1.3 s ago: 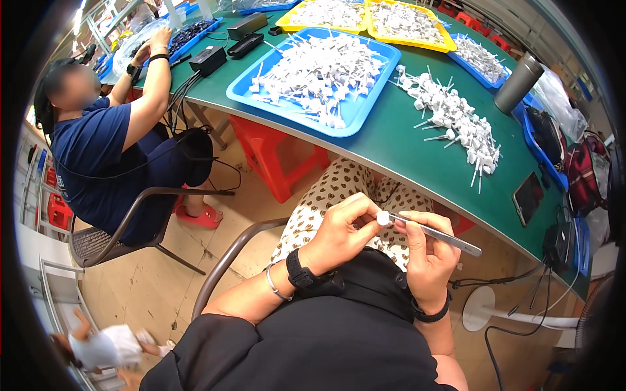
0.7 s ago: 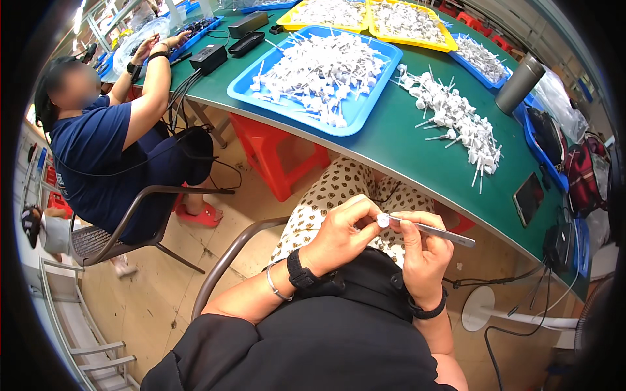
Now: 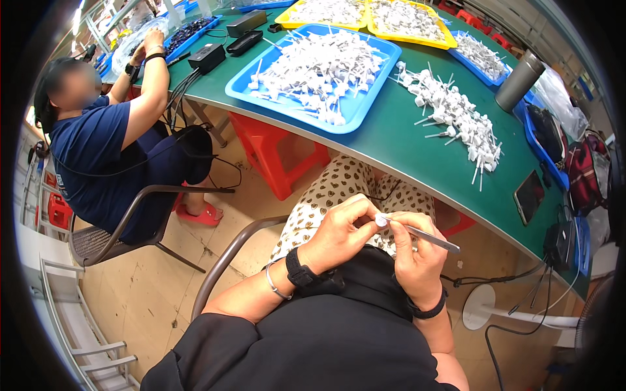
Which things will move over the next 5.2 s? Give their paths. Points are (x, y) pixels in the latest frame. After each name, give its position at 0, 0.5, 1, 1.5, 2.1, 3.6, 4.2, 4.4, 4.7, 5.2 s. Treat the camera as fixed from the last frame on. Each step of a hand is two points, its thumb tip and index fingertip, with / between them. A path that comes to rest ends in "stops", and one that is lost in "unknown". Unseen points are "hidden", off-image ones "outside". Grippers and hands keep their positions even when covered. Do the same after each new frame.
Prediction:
metal tweezers: (424, 236) (435, 226) (428, 233) (428, 230) (430, 225) (432, 226) (421, 210) (402, 207) (399, 207) (406, 216)
small white plastic part: (380, 219) (376, 214) (378, 215) (379, 216) (379, 216) (375, 212) (375, 203) (375, 201) (377, 208) (383, 219)
left hand: (381, 224)/(377, 220) (377, 220)/(376, 217) (381, 218)/(380, 217) (383, 219)/(377, 220) (379, 221)/(378, 218) (379, 218)/(377, 216) (378, 215)/(379, 197) (380, 217)/(381, 194) (378, 218)/(380, 201) (385, 227)/(387, 211)
right hand: (392, 223)/(395, 219) (405, 219)/(407, 209) (395, 223)/(399, 217) (397, 220)/(399, 214) (399, 217)/(398, 210) (402, 218)/(404, 210) (410, 208)/(400, 204) (386, 215)/(372, 208) (384, 219)/(372, 219) (388, 223)/(377, 223)

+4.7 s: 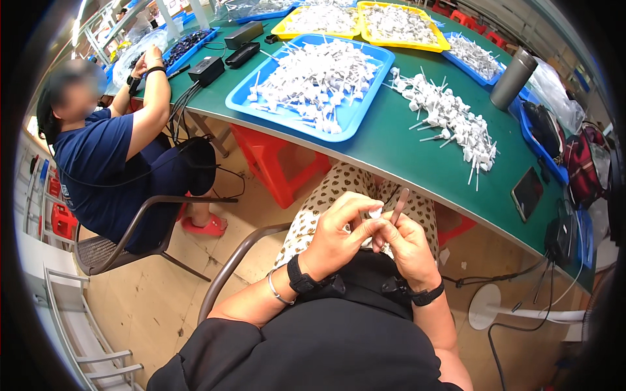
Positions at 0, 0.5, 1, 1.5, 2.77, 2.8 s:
metal tweezers: (397, 210) (404, 219) (443, 212) (446, 209) (488, 210) (487, 208)
left hand: (377, 222)/(378, 205) (384, 230)/(385, 214) (378, 228)/(380, 215) (378, 226)/(379, 211) (419, 99)/(421, 95) (419, 95)/(419, 92)
right hand: (383, 222)/(371, 223) (387, 227)/(377, 226) (442, 209)/(415, 200) (449, 211)/(435, 194) (492, 212)/(482, 193) (493, 212)/(482, 193)

